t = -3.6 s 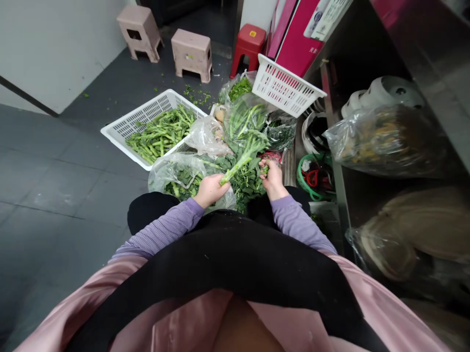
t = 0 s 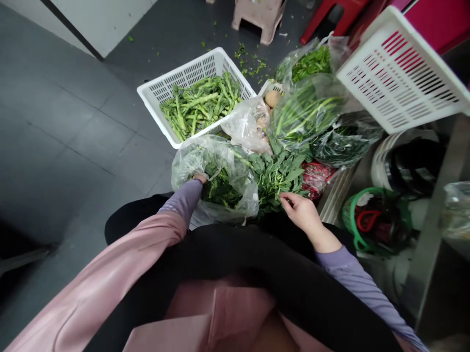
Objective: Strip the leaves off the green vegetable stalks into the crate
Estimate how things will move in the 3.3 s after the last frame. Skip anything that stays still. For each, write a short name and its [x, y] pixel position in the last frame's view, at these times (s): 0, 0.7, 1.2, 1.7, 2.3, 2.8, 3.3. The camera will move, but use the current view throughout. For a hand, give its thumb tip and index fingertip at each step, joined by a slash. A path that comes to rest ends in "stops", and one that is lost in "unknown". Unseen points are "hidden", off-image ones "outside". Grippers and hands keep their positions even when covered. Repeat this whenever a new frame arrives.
green vegetable stalk: hidden [275, 186] [274, 178] [273, 190] [282, 185] [253, 171] [277, 185]
right hand: [282, 199]/[278, 197] [290, 174]/[279, 178] [298, 171]/[292, 181] [306, 170]/[282, 175] [306, 174]/[293, 180] [271, 188]/[275, 192] [287, 181]/[290, 184]

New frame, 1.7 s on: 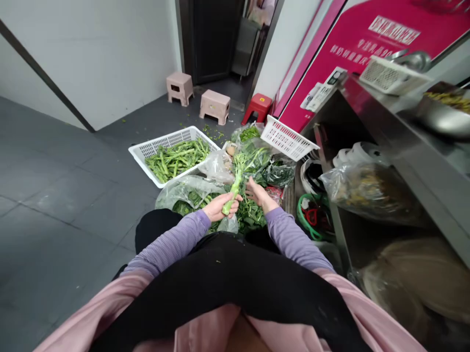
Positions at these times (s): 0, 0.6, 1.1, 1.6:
green vegetable stalk: [237, 181] [243, 182] [226, 178] [240, 182]
left hand: [236, 191]/[240, 200] [241, 197]/[236, 202] [226, 182]/[227, 193] [239, 200]/[234, 202]
right hand: [252, 172]/[243, 180] [254, 174]/[249, 180] [240, 192]/[243, 195] [244, 178]/[247, 180]

